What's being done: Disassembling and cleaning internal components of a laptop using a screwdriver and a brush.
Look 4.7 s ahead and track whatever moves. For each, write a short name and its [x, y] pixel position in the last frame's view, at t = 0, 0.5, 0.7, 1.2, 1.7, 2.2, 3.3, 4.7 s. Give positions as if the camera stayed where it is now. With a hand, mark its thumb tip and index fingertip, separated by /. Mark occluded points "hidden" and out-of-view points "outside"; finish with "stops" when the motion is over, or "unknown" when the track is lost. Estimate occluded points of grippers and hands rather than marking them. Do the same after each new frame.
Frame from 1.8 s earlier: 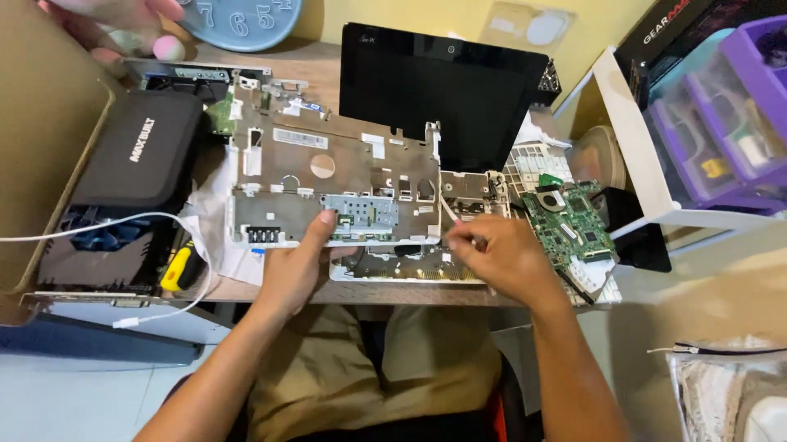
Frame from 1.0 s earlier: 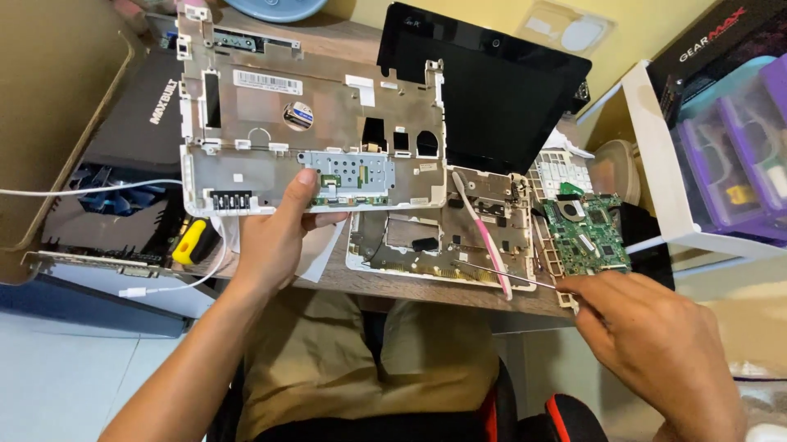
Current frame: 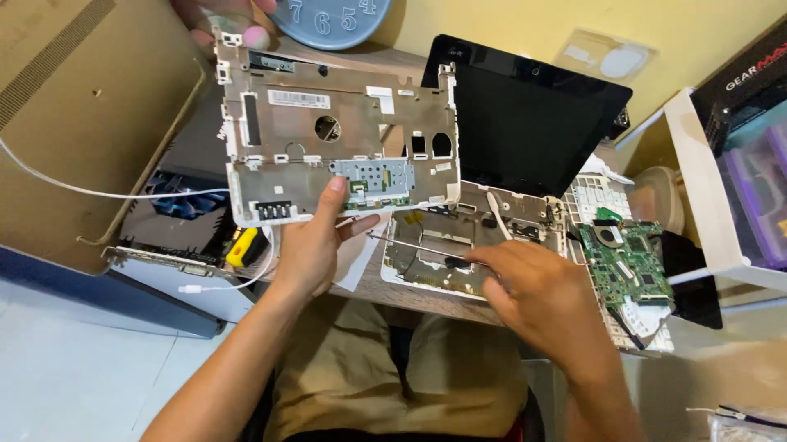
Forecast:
laptop palm rest panel with touchpad bracket: [341, 136] [346, 145] [345, 146] [346, 148] [345, 150] [349, 154] [385, 181] [376, 199]
long screwdriver with red handle: [461, 258] [457, 250] [456, 250] [460, 252] [461, 259] [470, 258] [546, 313] [538, 303]
left hand: [340, 180]/[341, 182] [334, 205]/[332, 202] [331, 205]/[328, 206] [335, 202]/[333, 194] [332, 193]/[329, 186] [332, 195]/[333, 186] [372, 230]/[342, 283] [375, 242]/[372, 209]
right hand: [496, 276]/[469, 256] [471, 262]/[453, 251] [476, 265]/[461, 254] [469, 265]/[452, 249] [464, 268]/[447, 252] [489, 276]/[473, 261] [573, 341]/[561, 323] [540, 323]/[547, 301]

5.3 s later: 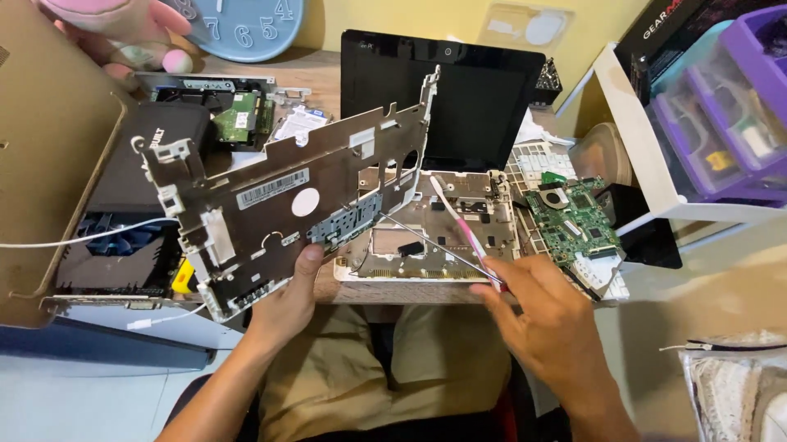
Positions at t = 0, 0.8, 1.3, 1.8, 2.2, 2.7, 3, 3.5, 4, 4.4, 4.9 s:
laptop palm rest panel with touchpad bracket: [315, 203] [313, 204] [316, 208] [324, 209] [330, 211] [333, 212] [340, 216] [340, 215] [346, 217] [343, 213] [360, 226]
left hand: [315, 245]/[329, 251] [315, 247]/[308, 252] [316, 249]/[321, 218] [320, 250]/[336, 247] [327, 252]/[333, 251] [329, 253]/[329, 230] [333, 257]/[332, 236] [334, 256]/[340, 266] [338, 259]/[341, 236] [337, 256]/[347, 235] [351, 270]/[345, 244]
right hand: [478, 294]/[485, 260] [488, 272]/[484, 264] [486, 271]/[486, 269] [485, 268]/[483, 265] [485, 269]/[485, 271] [482, 270]/[483, 257] [486, 266]/[486, 269] [478, 272]/[479, 257] [481, 262]/[483, 270] [489, 254]/[497, 278] [473, 266]/[476, 269]

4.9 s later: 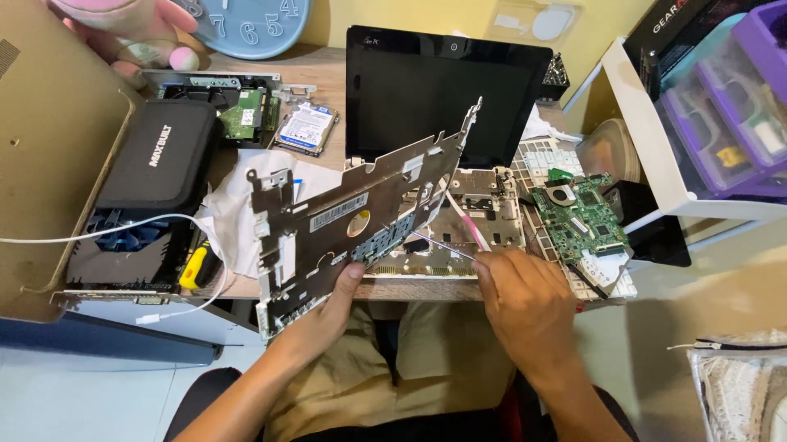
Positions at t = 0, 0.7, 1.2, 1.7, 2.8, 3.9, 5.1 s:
laptop palm rest panel with touchpad bracket: [365, 222] [366, 221] [313, 194] [224, 169] [237, 170] stops
long screwdriver with red handle: [492, 268] [492, 268] [481, 266] [381, 249] [375, 245] [368, 237] [369, 240]
left hand: [355, 266]/[350, 240] [354, 260]/[343, 263] [317, 242]/[324, 221] [238, 208]/[284, 228] [247, 209]/[283, 222] [246, 212]/[271, 218] [250, 218]/[265, 217]
right hand: [478, 263]/[481, 265] [475, 260]/[489, 274] [475, 266]/[478, 270] [375, 249]/[375, 249] [364, 248]/[367, 248] [360, 235]/[362, 243] [351, 240]/[359, 245]

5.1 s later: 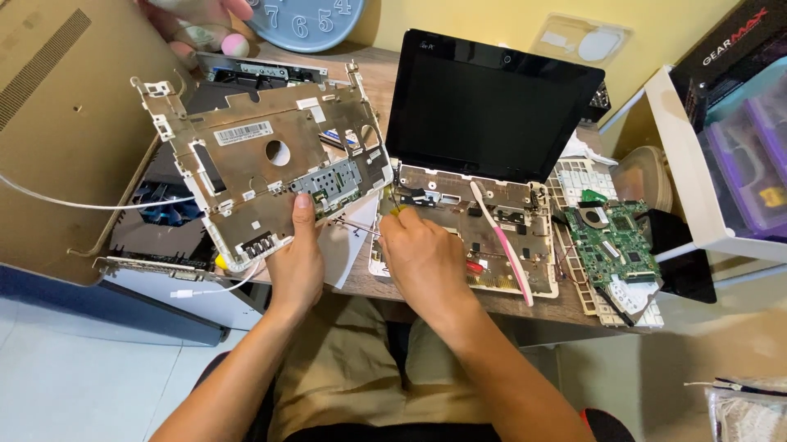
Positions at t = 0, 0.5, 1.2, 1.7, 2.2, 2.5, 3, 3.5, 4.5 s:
laptop palm rest panel with touchpad bracket: [288, 158] [289, 159] [288, 161] [285, 160] [274, 159] [310, 167] [363, 192] [356, 187] [388, 205]
long screwdriver with red handle: [403, 241] [404, 242] [407, 245] [413, 247] [440, 261] [477, 290] [509, 307] [519, 296] [479, 329]
left hand: [295, 206]/[303, 207] [298, 210]/[302, 207] [298, 211]/[297, 204] [296, 213]/[293, 203] [291, 210]/[285, 200] [314, 222]/[354, 204] [356, 243]/[342, 282] [366, 247]/[345, 282] [386, 256]/[358, 305]
right hand: [386, 238]/[394, 244] [380, 237]/[390, 242] [382, 237]/[388, 242] [398, 244]/[404, 247] [429, 263]/[427, 262] [488, 313]/[475, 286] [516, 315]/[502, 295] [541, 337]/[528, 287] [514, 370]/[492, 327]

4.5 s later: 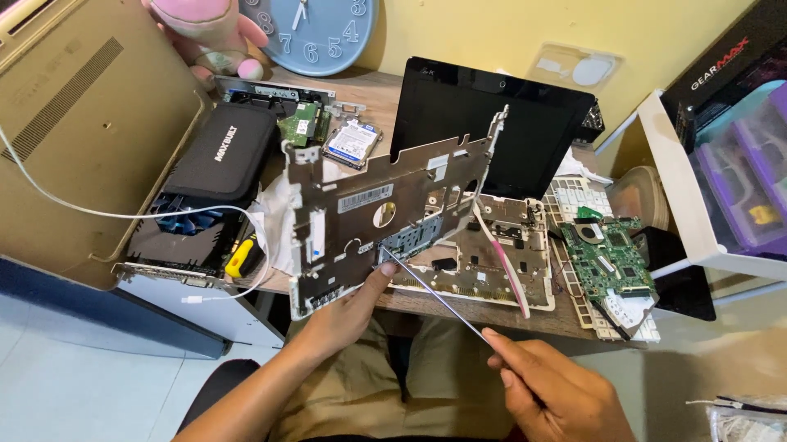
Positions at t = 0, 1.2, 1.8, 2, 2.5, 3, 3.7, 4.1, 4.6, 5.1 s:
laptop palm rest panel with touchpad bracket: [392, 216] [413, 226] [416, 231] [422, 233] [433, 237] [442, 241] [438, 236] [420, 222] [311, 160] [331, 168]
long screwdriver with red handle: [477, 333] [497, 332] [499, 327] [498, 326] [506, 313] [512, 314] [513, 312] [509, 312] [422, 260] [414, 254]
left hand: [390, 263]/[363, 311] [393, 274]/[391, 283] [394, 278]/[408, 250] [396, 278]/[413, 246] [406, 278]/[424, 246] [416, 282]/[436, 250] [424, 285]/[433, 255] [411, 273]/[413, 266] [337, 212]/[355, 245] [348, 205]/[348, 239]
right hand: [511, 372]/[489, 330] [512, 353]/[511, 341] [512, 335]/[515, 330] [504, 334]/[504, 330] [498, 323]/[506, 307] [513, 315]/[519, 321] [508, 316]/[509, 307] [503, 312]/[504, 304] [417, 261]/[419, 262] [402, 253]/[405, 251]

